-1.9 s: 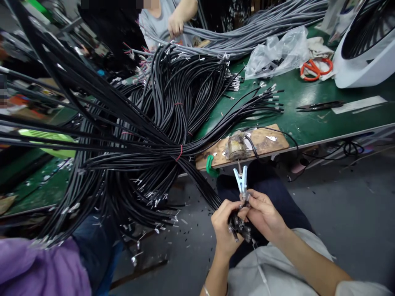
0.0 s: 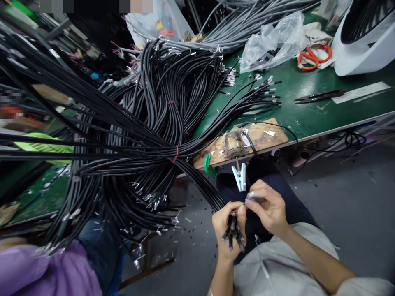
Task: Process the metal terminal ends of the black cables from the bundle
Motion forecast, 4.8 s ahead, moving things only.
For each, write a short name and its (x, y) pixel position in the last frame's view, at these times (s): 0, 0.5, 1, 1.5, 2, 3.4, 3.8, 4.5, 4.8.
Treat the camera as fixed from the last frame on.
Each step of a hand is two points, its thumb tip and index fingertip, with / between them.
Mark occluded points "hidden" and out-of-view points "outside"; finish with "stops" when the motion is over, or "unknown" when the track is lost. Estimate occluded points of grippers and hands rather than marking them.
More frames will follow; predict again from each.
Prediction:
left hand: (243, 207)/(246, 214) (246, 210)/(250, 216) (255, 206)/(255, 211) (257, 205)/(257, 209) (250, 207)/(253, 213) (236, 199)/(241, 205) (249, 215)/(247, 204) (249, 213)/(249, 214) (247, 208)/(243, 212)
right hand: (247, 202)/(249, 204) (250, 195)/(249, 198) (262, 197)/(263, 192) (261, 201)/(259, 197) (254, 195)/(253, 189) (248, 201)/(249, 210) (246, 205)/(251, 213) (249, 204)/(250, 210) (244, 173)/(246, 185)

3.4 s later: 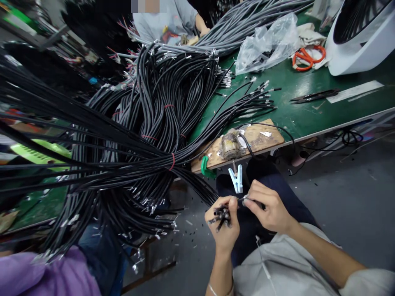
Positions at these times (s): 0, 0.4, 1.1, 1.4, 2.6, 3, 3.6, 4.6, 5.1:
left hand: (234, 200)/(239, 206) (246, 217)/(245, 205) (246, 214)/(247, 215) (245, 209)/(240, 213) (243, 212)/(245, 214) (245, 212)/(246, 211) (242, 210)/(245, 220) (240, 208)/(236, 211) (241, 198)/(240, 201)
right hand: (245, 202)/(247, 211) (243, 206)/(249, 214) (245, 206)/(248, 211) (240, 174)/(244, 186) (249, 203)/(251, 204) (245, 201)/(249, 209) (250, 205)/(244, 200) (240, 167)/(236, 184) (239, 165)/(230, 181)

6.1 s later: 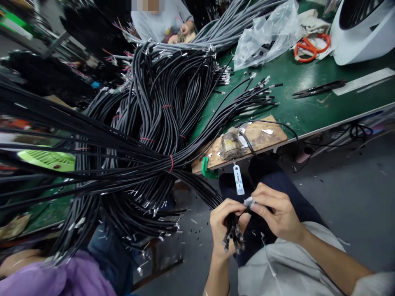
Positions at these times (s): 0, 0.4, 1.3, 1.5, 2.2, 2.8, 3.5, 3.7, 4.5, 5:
left hand: (251, 215)/(248, 212) (247, 208)/(249, 211) (257, 218)/(257, 223) (251, 216)/(253, 223) (246, 223)/(248, 226) (239, 209)/(235, 211) (242, 204)/(242, 206) (244, 212)/(246, 211) (245, 210)/(247, 215) (247, 212)/(246, 229)
right hand: (253, 205)/(249, 211) (252, 197)/(251, 208) (250, 207)/(250, 205) (252, 200)/(249, 203) (251, 218)/(250, 225) (234, 169)/(237, 184) (255, 166)/(245, 179) (262, 186)/(260, 189) (250, 199)/(247, 207) (249, 207)/(252, 208)

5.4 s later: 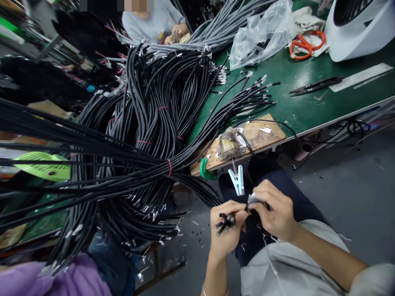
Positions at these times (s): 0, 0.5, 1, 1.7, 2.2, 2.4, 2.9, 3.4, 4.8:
left hand: (249, 212)/(250, 217) (247, 213)/(242, 214) (244, 201)/(242, 203) (260, 230)/(254, 219) (250, 214)/(248, 218) (246, 212)/(248, 222) (249, 214)/(244, 229) (252, 216)/(246, 220) (244, 207)/(244, 205)
right hand: (250, 203)/(251, 207) (239, 170)/(239, 184) (239, 166)/(232, 183) (251, 216)/(256, 221) (251, 202)/(249, 211) (251, 200)/(246, 206) (251, 204)/(254, 207) (248, 200)/(255, 202) (249, 163)/(239, 180)

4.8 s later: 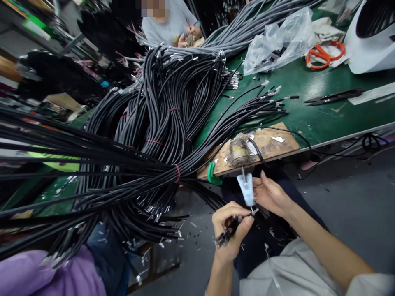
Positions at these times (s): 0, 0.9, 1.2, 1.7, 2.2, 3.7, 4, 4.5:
bundle of black cables: (196, 187) (187, 181) (189, 181) stops
left hand: (251, 218)/(251, 216) (224, 276)/(244, 255) (256, 234)/(249, 234) (255, 229)/(260, 227) (248, 228)/(252, 224) (243, 217)/(250, 227) (254, 228)/(253, 232) (246, 217)/(243, 220)
right hand: (258, 172)/(247, 188) (196, 201)/(200, 206) (252, 209)/(246, 210) (260, 216)/(263, 222) (257, 207)/(256, 209) (254, 212)/(255, 218) (258, 219)/(257, 223) (244, 176)/(241, 192)

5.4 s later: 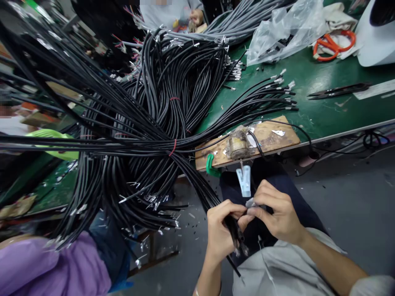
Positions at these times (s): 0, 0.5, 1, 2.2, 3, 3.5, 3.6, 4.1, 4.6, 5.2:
left hand: (253, 216)/(248, 215) (246, 208)/(249, 214) (251, 212)/(247, 224) (250, 209)/(253, 205) (252, 202)/(255, 204) (247, 205)/(252, 217) (246, 204)/(251, 219) (252, 214)/(249, 218) (241, 205)/(238, 208) (250, 208)/(249, 210)
right hand: (249, 208)/(250, 213) (251, 199)/(247, 205) (250, 201)/(251, 208) (260, 204)/(255, 198) (260, 199)/(255, 188) (254, 191)/(253, 187) (253, 195)/(249, 194) (249, 205)/(254, 213) (243, 168)/(246, 183) (264, 168)/(256, 177)

